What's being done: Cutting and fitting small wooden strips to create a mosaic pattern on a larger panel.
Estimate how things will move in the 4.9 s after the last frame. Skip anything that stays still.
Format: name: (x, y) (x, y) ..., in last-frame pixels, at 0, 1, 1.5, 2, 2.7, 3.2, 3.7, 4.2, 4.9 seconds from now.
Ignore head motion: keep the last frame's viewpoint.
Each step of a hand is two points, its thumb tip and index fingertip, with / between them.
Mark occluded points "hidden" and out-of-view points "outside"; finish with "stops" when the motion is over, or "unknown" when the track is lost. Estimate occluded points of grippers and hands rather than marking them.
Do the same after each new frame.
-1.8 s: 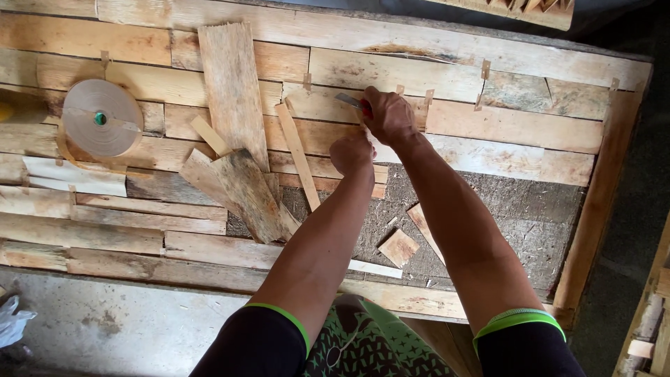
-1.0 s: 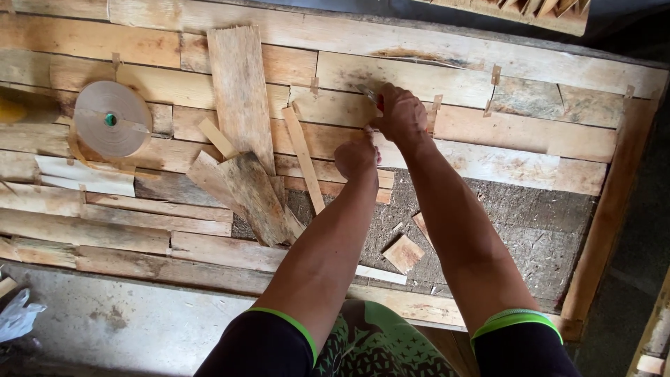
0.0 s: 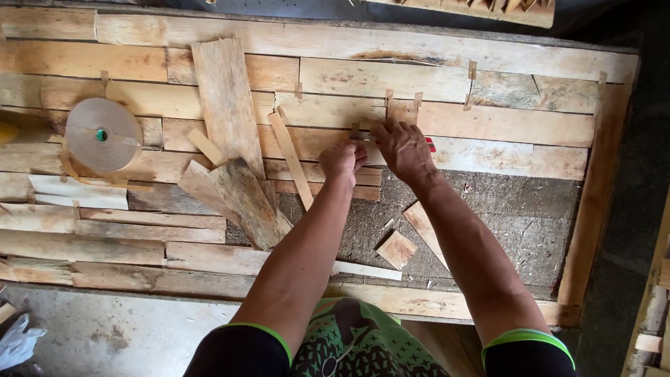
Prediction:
red utility knife: (419, 142) (416, 142) (418, 147) (362, 119) (368, 121) (415, 233) (400, 239) stops
strip of brown paper tape: (359, 140) (353, 140) (352, 138) (325, 193) (266, 226) (296, 231) (402, 225) (520, 242) (619, 186)
left hand: (355, 141)/(357, 144) (351, 141)/(353, 140) (352, 141)/(354, 139) (320, 178)/(321, 178) (263, 227)/(266, 223) (288, 230)/(292, 219) (380, 235)/(396, 213) (503, 249)/(511, 234) (516, 203)/(539, 187)
right hand: (380, 137)/(375, 131) (370, 132)/(376, 126) (377, 140)/(370, 132) (350, 126)/(364, 128) (352, 135)/(365, 132) (367, 212)/(370, 206) (429, 237)/(416, 234) (527, 253)/(519, 252) (589, 210)/(615, 194)

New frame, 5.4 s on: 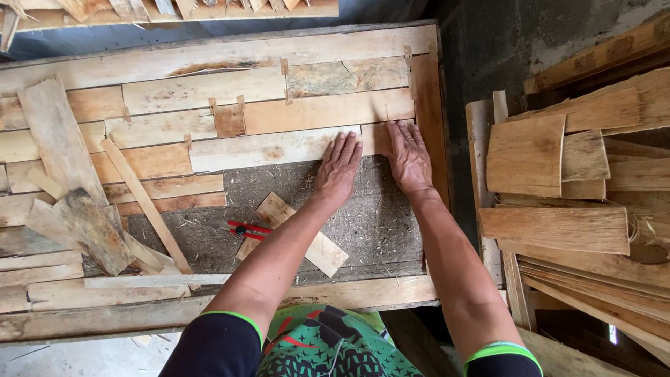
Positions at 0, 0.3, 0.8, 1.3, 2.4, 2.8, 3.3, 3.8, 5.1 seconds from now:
strip of brown paper tape: (388, 113) (387, 112) (389, 111) (425, 116) (360, 121) (362, 124) (362, 125) (356, 120) (363, 129)
right hand: (384, 149)/(392, 120) (385, 147)/(393, 119) (386, 146)/(394, 117) (391, 148)/(424, 123) (373, 106)/(360, 115) (373, 110)/(366, 121) (371, 108)/(364, 114) (367, 107)/(358, 111) (359, 125)/(374, 91)

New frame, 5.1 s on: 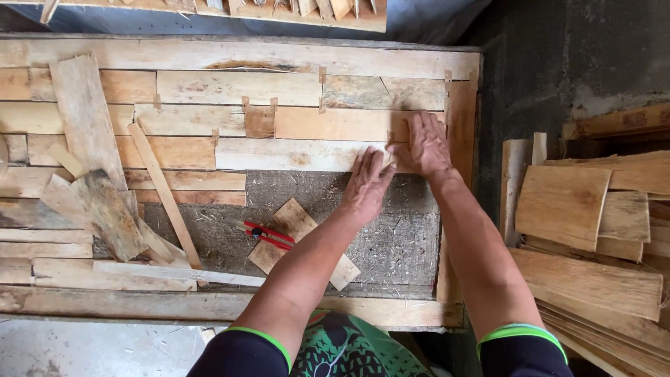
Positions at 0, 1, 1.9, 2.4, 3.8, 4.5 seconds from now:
strip of brown paper tape: (393, 152) (395, 128) stops
left hand: (365, 187)/(393, 162) (363, 198)/(397, 173) (402, 196)/(397, 141) (404, 206)/(398, 154) (122, 313)/(123, 307) (94, 259)/(99, 257)
right hand: (389, 148)/(409, 117) (409, 193)/(441, 170) (409, 192)/(439, 168) (411, 191)/(442, 166) (351, 260)/(380, 235) (280, 270)/(283, 264)

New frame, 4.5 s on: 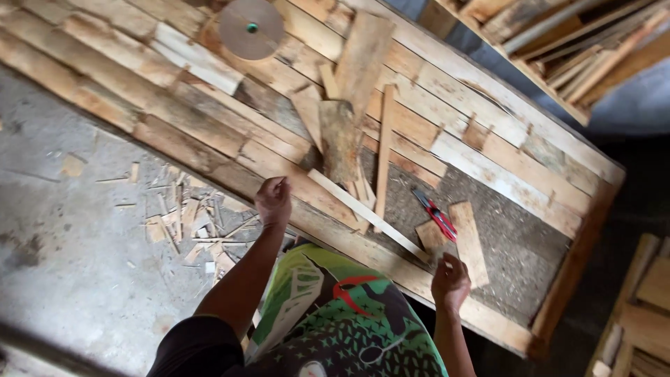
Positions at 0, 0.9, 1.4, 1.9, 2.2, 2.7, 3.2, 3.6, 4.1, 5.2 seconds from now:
red utility knife: (438, 217) (421, 209) (415, 188) (316, 138) (269, 92) (244, 47) (220, 43) (230, 55) (254, 82) hidden
strip of brown paper tape: hidden hidden hidden (205, 41) (220, 48) (212, 91) (211, 91) (218, 57) (210, 51) (172, 61)
left hand: (286, 179)/(286, 179) (269, 231)/(269, 233) (215, 90)/(211, 85) (203, 52)/(208, 56) (222, 59)/(222, 56) (223, 52)/(218, 42) (218, 59)/(225, 43) (219, 63)/(224, 44) (216, 58)/(207, 34) (104, 14)/(136, 20)
right hand: (442, 259)/(444, 256) (423, 219)/(424, 208) (403, 191)/(412, 177) (308, 146)/(319, 129) (263, 103)/(270, 86) (244, 57)/(241, 37) (225, 46)/(212, 30) (239, 57)/(229, 46) (258, 89)/(254, 73) (212, 75)/(215, 83)

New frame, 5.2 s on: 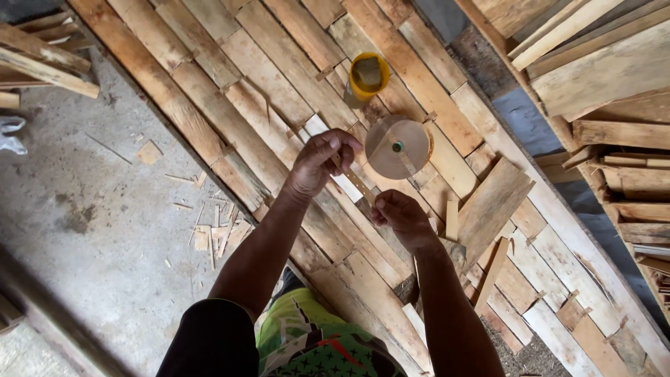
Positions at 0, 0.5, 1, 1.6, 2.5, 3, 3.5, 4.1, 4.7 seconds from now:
strip of brown paper tape: (359, 186) (360, 49) (352, 54) (382, 100) (358, 68) (361, 72) (353, 65) (324, 50) (353, 128)
left hand: (335, 138)/(355, 147) (278, 28)/(293, 31) (370, 71)/(333, 67) (364, 68)/(330, 69) (329, 42)/(336, 38) (347, 53)/(342, 50) (339, 53)/(335, 51) (292, 27)/(276, 21) (348, 142)/(352, 97)
right hand: (380, 201)/(375, 206) (376, 76)/(379, 72) (374, 79)/(389, 73) (404, 116)/(420, 106) (384, 85)/(398, 68) (388, 81)/(405, 52) (351, 100)/(359, 61) (351, 99)/(368, 59) (362, 130)/(387, 89)

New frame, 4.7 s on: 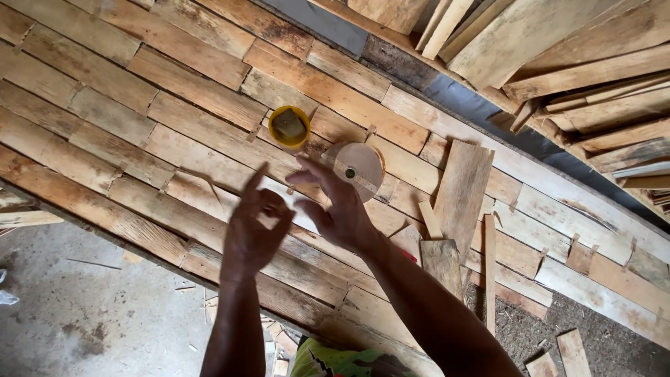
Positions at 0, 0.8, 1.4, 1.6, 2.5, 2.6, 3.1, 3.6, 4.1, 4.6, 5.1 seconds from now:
red utility knife: (408, 256) (408, 256) (408, 256) (408, 256) (408, 256) (408, 256) (408, 256) (408, 256) (408, 256) (408, 256) (387, 255)
strip of brown paper tape: (290, 199) (405, 280) (455, 239) (456, 204) (434, 151) (433, 152) (432, 151) (432, 151) (432, 151) (427, 155) (406, 184)
left hand: (292, 211)/(274, 173) (397, 288)/(391, 243) (447, 248)/(442, 241) (448, 208)/(444, 210) (426, 156)/(424, 165) (426, 153)/(424, 163) (424, 153)/(425, 166) (424, 153)/(426, 166) (429, 150)/(425, 165) (428, 153)/(425, 165) (414, 161)/(413, 164)
right hand: (295, 202)/(301, 157) (408, 282)/(420, 251) (472, 237)/(485, 213) (481, 201)/(488, 176) (447, 145)/(453, 132) (444, 141)/(450, 129) (440, 144)/(445, 131) (443, 139)/(450, 127) (437, 141)/(452, 128) (436, 213)/(438, 208) (444, 265)/(434, 250)

